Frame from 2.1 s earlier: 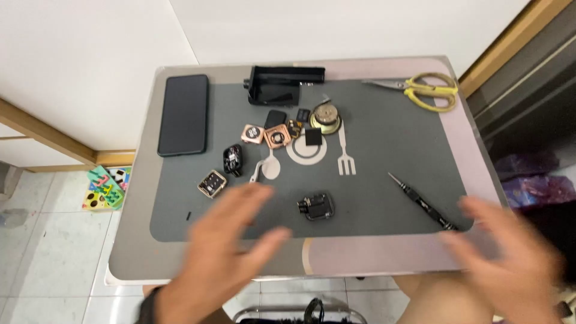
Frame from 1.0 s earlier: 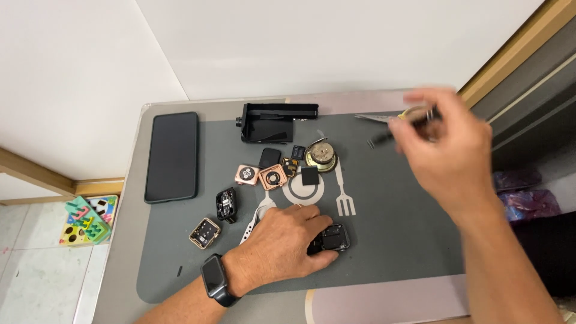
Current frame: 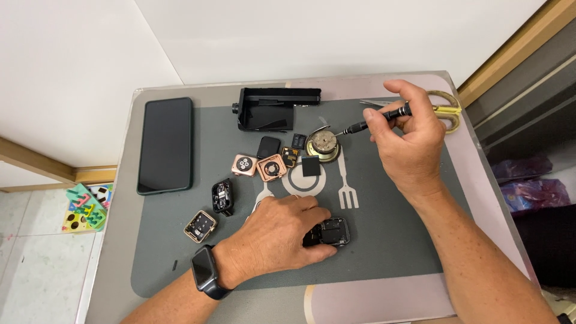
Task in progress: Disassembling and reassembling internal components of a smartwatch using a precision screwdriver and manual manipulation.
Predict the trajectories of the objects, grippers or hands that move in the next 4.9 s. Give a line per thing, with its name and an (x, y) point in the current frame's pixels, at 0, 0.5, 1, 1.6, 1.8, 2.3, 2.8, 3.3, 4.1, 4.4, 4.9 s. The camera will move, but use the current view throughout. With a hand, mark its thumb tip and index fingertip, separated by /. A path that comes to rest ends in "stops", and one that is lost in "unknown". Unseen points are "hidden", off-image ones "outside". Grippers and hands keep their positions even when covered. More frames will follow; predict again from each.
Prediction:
black precision screwdriver: (374, 121) (370, 134) (350, 152) (354, 153) (356, 152) (349, 159) (349, 159) (352, 157) (363, 157) stops
left hand: (331, 249)/(324, 218) (324, 207)/(306, 191) (304, 182)/(300, 170) (304, 182)/(301, 173) (304, 183)/(301, 173) (298, 180)/(296, 175) (300, 181)/(299, 174) (306, 184)/(301, 167) (303, 184)/(306, 173) stops
right hand: (370, 112)/(385, 88) (365, 119)/(380, 94) (349, 135)/(364, 105) (350, 138)/(367, 105) (351, 138)/(370, 105) (347, 149)/(365, 115) (340, 153)/(362, 112) (345, 150)/(367, 108) (356, 146)/(386, 105) (357, 147)/(386, 109) (352, 149)/(382, 111)

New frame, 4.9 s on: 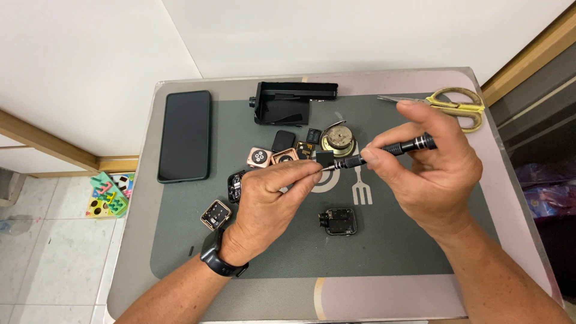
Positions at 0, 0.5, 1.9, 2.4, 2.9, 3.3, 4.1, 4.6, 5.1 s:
black precision screwdriver: (376, 155) (375, 156) (392, 171) (364, 196) (350, 208) (344, 207) (338, 207) (337, 208) hidden
open black smartwatch body with strap stub: (338, 221) (338, 221) (338, 221) (337, 220) (327, 220) (325, 222) stops
left hand: (319, 177)/(321, 168) (318, 175)/(320, 166) (307, 203)/(302, 182) (336, 244)/(330, 201) (326, 234)/(329, 207) (324, 233)/(326, 212) (322, 231)/(324, 216) (325, 231)/(327, 205) (323, 233)/(325, 211)
right hand: (370, 144)/(402, 106) (369, 146)/(402, 110) (376, 157)/(403, 121) (349, 179)/(343, 170) (332, 197)/(325, 186) (327, 198)/(319, 184) (318, 206)/(315, 183) (323, 207)/(315, 182) (325, 200)/(312, 185)

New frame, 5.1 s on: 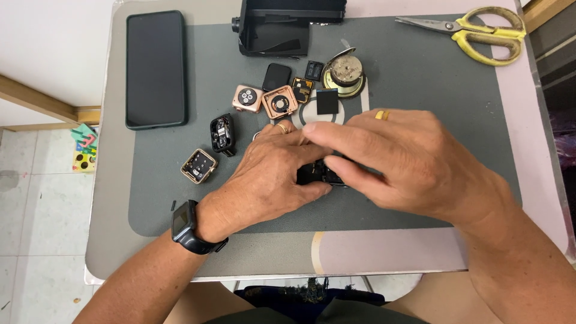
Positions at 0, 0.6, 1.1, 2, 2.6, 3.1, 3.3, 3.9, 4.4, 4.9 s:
black precision screwdriver: hidden hidden hidden (363, 169) (359, 155) (353, 159) (351, 159) (358, 156) (340, 164) hidden
open black smartwatch body with strap stub: (324, 173) (322, 171) (320, 173) (335, 173) (335, 173) (335, 173) (335, 173) (334, 176) (326, 174) (310, 177)
left hand: (326, 186)/(328, 163) (327, 185)/(329, 163) (325, 181)/(325, 165) (120, 292)/(131, 295) unknown
right hand: (330, 148)/(316, 129) (336, 140)/(317, 132) (330, 143)/(320, 133) (343, 142)/(312, 142) (343, 144)/(321, 132) (342, 154)/(309, 141) (345, 159)/(311, 139) (353, 151)/(318, 130) (335, 157)/(307, 146) (319, 148)/(274, 152)

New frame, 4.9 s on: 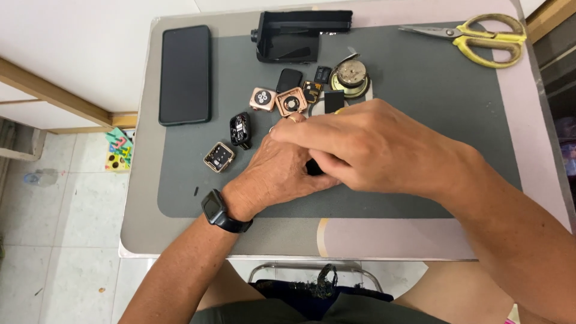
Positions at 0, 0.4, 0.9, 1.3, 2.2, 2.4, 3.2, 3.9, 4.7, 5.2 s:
open black smartwatch body with strap stub: (316, 167) (318, 165) (316, 165) (317, 165) (327, 160) (331, 161) (328, 162) (318, 160) stops
left hand: (336, 171)/(319, 154) (331, 171)/(323, 155) (333, 169)/(317, 155) (334, 167)/(321, 154) (333, 172)/(332, 151) (335, 173)/(333, 151) (334, 172)/(333, 154) (324, 162)/(321, 149) (329, 164)/(322, 150) (331, 162)/(324, 149)
right hand: (321, 135)/(281, 136) (331, 134)/(288, 134) (323, 133)/(290, 130) (330, 134)/(291, 131) (337, 139)/(297, 121) (341, 136)/(299, 116) (335, 136)/(300, 119) (325, 132)/(297, 125) (327, 135)/(293, 128) (331, 136)/(293, 126)

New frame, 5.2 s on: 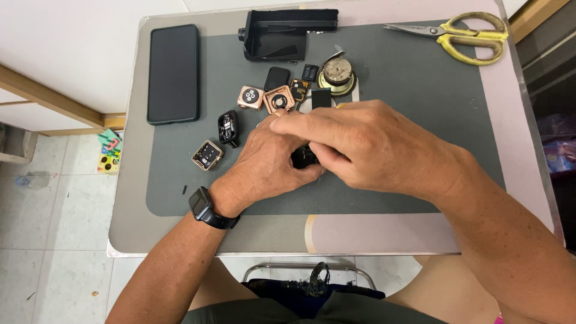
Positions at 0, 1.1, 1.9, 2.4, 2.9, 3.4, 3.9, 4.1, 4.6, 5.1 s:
right hand: (315, 133)/(276, 123) (312, 129)/(276, 119) (312, 127)/(278, 121) (311, 125)/(281, 124) (316, 125)/(282, 123) (310, 125)/(285, 121) (316, 125)/(283, 122) (320, 127)/(281, 124) (314, 121)/(283, 120) (321, 126)/(281, 121)

